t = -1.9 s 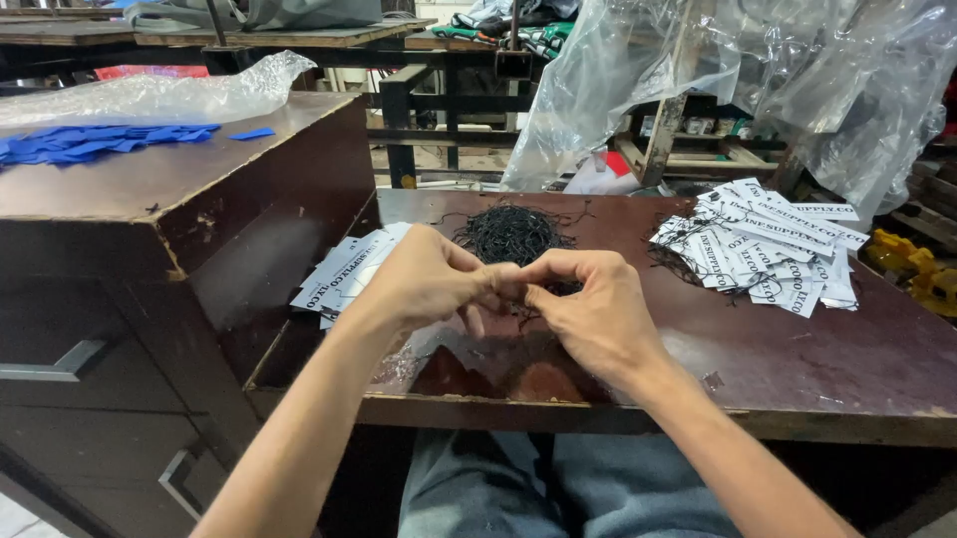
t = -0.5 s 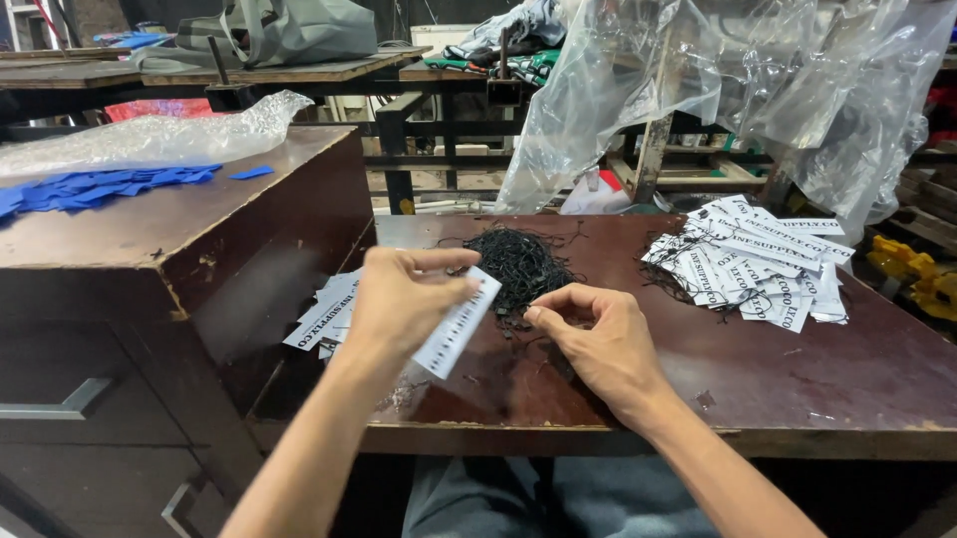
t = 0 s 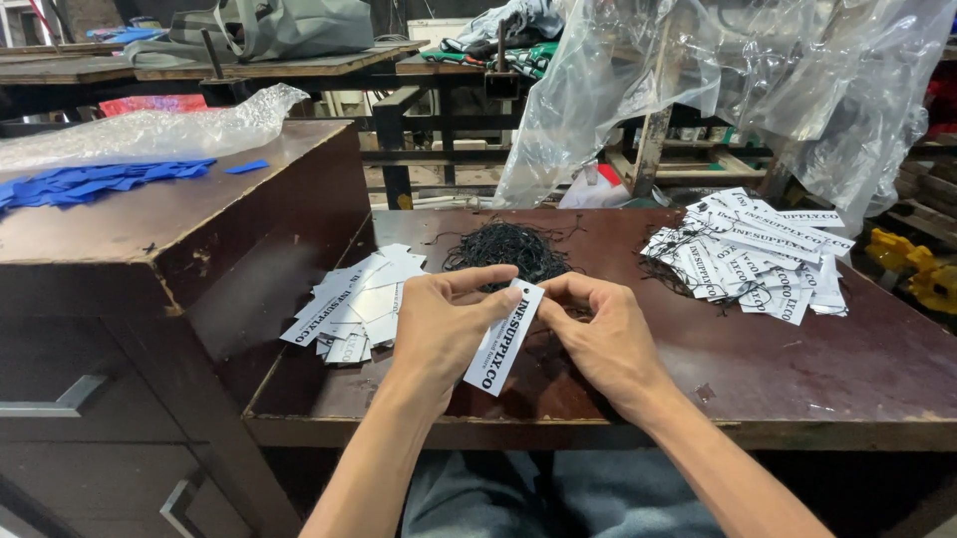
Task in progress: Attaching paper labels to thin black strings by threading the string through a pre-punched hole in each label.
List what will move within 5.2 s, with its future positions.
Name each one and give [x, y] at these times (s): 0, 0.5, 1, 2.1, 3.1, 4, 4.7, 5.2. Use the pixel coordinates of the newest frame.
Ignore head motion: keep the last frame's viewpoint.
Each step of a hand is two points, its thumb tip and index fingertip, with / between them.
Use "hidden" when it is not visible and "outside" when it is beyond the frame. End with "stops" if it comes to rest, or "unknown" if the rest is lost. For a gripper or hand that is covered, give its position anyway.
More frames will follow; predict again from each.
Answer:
white printed paper label: [504, 338] [505, 341] [511, 341] [551, 344] [522, 286] [583, 257] [637, 213] [697, 147]
thin black string: [534, 303] [534, 300] [537, 300] [527, 301] [480, 263] [477, 244] [580, 222] [644, 165]
left hand: [522, 303]/[521, 277] [522, 297]/[516, 280] [526, 292]/[519, 279] [523, 297]/[520, 273] [474, 268]/[480, 253] [421, 264]/[420, 248] [425, 272]/[425, 269] [445, 304]/[448, 297]
right hand: [516, 302]/[509, 301] [530, 296]/[515, 299] [524, 295]/[511, 303] [524, 300]/[508, 298] [560, 304]/[561, 291] [630, 263]/[629, 248] [689, 228]/[681, 217] [757, 156]/[752, 139]

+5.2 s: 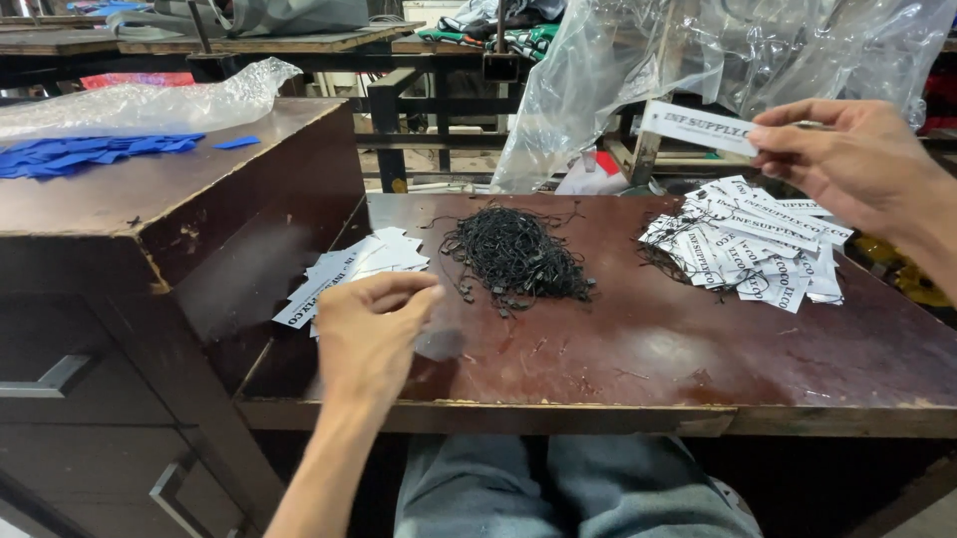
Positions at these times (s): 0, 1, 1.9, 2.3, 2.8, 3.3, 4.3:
white printed paper label: [703, 130] [768, 202] [746, 203] stops
thin black string: hidden hidden hidden hidden [503, 300] [491, 273] [399, 233]
left hand: [442, 287]/[445, 281] [445, 305]/[449, 319] [504, 313]/[509, 308] [477, 302]/[485, 314] [491, 310]/[500, 298] [486, 266]/[486, 267] [356, 215]/[361, 216]
right hand: [761, 141]/[756, 125] [803, 211]/[816, 207] [576, 297]/[574, 286] [525, 316]/[518, 312] [506, 307]/[512, 311] [507, 297]/[499, 282] [518, 273]/[509, 260]

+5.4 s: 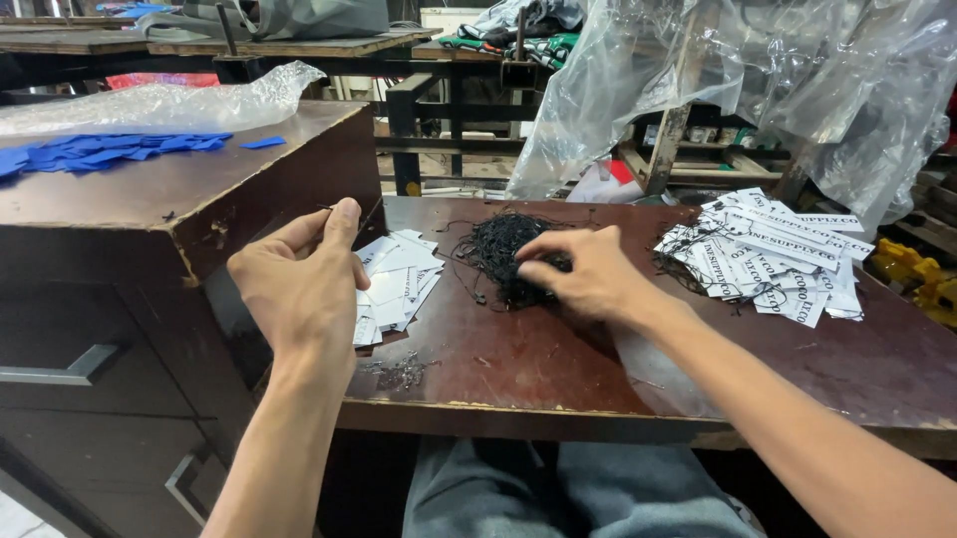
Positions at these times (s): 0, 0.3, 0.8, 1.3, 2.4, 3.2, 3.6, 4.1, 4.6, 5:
thin black string: [407, 232] [402, 226] [405, 229] [399, 232] [494, 289] [510, 338] [511, 339] [511, 339] [509, 339] [506, 325]
left hand: [348, 207]/[348, 204] [341, 202]/[340, 203] [343, 194]/[342, 197] [325, 202]/[334, 206] [489, 294]/[499, 293] [361, 274]/[359, 258] [350, 265]/[357, 261] [358, 257]/[369, 258] [375, 241]/[386, 238] [426, 209]/[427, 204]
right hand: [519, 269]/[514, 260] [538, 237]/[535, 235] [574, 256]/[572, 244] [536, 234]/[531, 233] [486, 273]/[480, 270] [559, 295]/[559, 291] [561, 297]/[560, 293] [559, 299]/[558, 296] [556, 300]/[558, 295] [555, 265]/[556, 252]

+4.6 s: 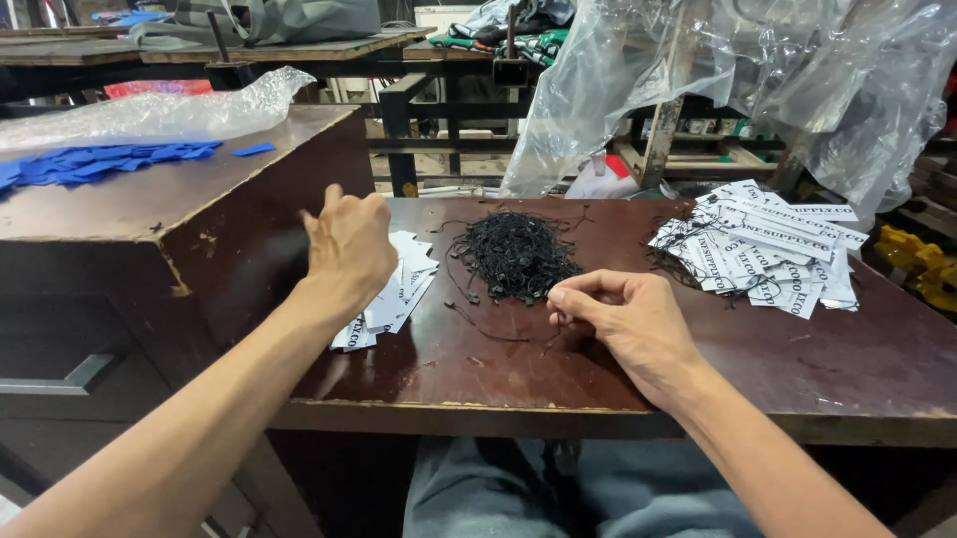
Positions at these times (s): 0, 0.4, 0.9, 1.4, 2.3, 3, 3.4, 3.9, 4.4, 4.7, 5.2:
white printed paper label: hidden [419, 196] [522, 250] [534, 254] [496, 293] [539, 306] [531, 285] [534, 252] [571, 250] [588, 254] [610, 257]
thin black string: [502, 338] [499, 324] [533, 280] [538, 274] [531, 288] [553, 273] [505, 254] [492, 234] [497, 233] [491, 243] [495, 255]
left hand: [368, 243]/[379, 239] [417, 210]/[417, 205] [528, 262]/[518, 260] [543, 267]/[539, 263] [526, 257]/[528, 250] [527, 264]/[534, 258] [507, 247]/[512, 241] [496, 235]/[498, 223] [469, 244]/[468, 240] [443, 252]/[445, 248] [415, 248]/[413, 265]
right hand: [548, 298]/[550, 292] [545, 263]/[547, 250] [532, 245]/[536, 233] [538, 265]/[541, 249] [531, 263]/[534, 247] [538, 263]/[528, 248] [540, 264]/[530, 258] [575, 270]/[570, 259] [614, 253]/[607, 247] [627, 255]/[619, 251] [650, 263]/[640, 260]

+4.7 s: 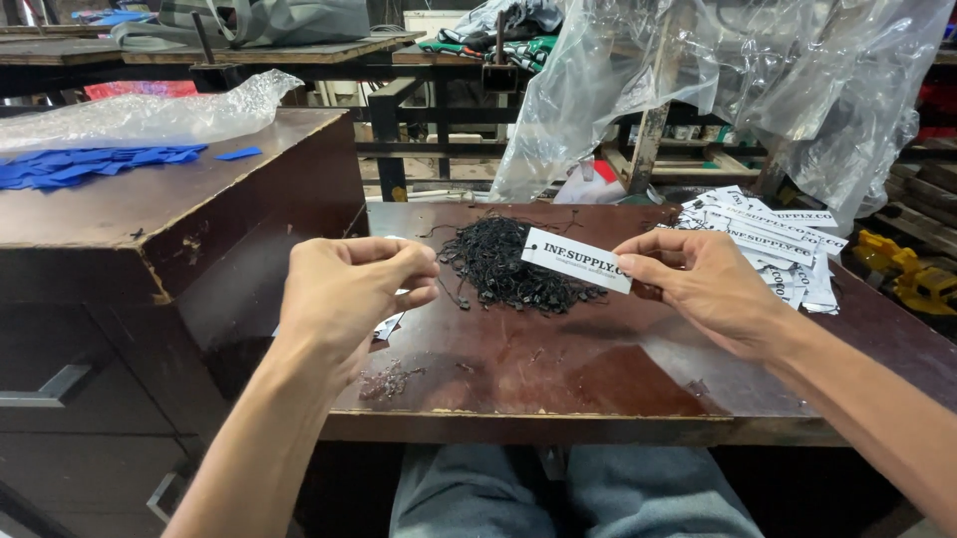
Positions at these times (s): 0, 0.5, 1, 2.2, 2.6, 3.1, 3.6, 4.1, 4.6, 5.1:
white printed paper label: [577, 260] [598, 263] [701, 191] hidden hidden hidden hidden hidden hidden hidden
thin black string: [481, 250] [485, 261] [645, 205] hidden hidden hidden hidden hidden hidden hidden
left hand: [433, 258]/[435, 254] [404, 254]/[403, 272] [495, 316]/[491, 309] [395, 312]/[403, 307] [445, 306]/[456, 287] [463, 310]/[466, 310] [469, 318]/[474, 327] [487, 311]/[485, 292] [483, 301]/[487, 298] [487, 298]/[489, 303]
right hand: [616, 261]/[607, 257] [638, 269]/[628, 266] [754, 207]/[738, 205] [608, 303]/[605, 293] [526, 306]/[515, 300] [524, 298]/[514, 291] [561, 267]/[556, 255] [523, 286]/[509, 271] [569, 250]/[564, 243] [563, 242]/[563, 247]

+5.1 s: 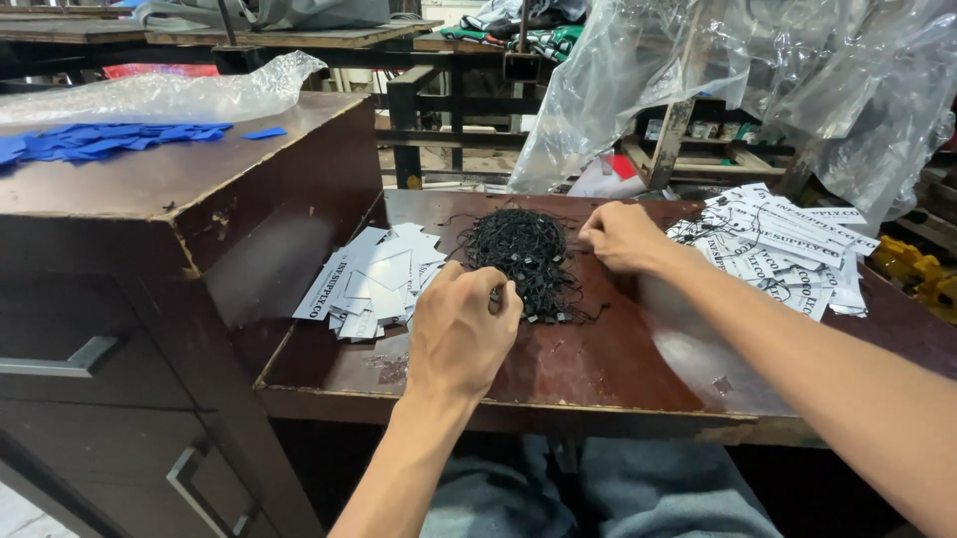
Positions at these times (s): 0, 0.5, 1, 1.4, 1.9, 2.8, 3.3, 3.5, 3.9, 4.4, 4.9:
thin black string: [577, 241] [591, 256] [594, 281] [579, 253] [562, 260] [613, 250] [620, 190] [623, 191] [653, 226] [606, 294] [607, 296]
left hand: [507, 287]/[507, 293] [549, 273]/[552, 268] [582, 263]/[603, 242] [576, 228]/[584, 215] [445, 257]/[437, 244] [573, 254]/[584, 239] [496, 236]/[514, 242] [467, 220]/[479, 219] [427, 224]/[434, 186] [380, 280]/[372, 266] [381, 278]/[368, 264]
right hand: [581, 235]/[580, 240] [607, 245]/[600, 240] [596, 273]/[597, 252] [561, 254]/[557, 221] [563, 250]/[557, 249] [630, 209]/[622, 211] [684, 152]/[673, 155] [679, 157]/[668, 162] [668, 180]/[660, 176] [612, 267]/[610, 262] [610, 275]/[610, 265]

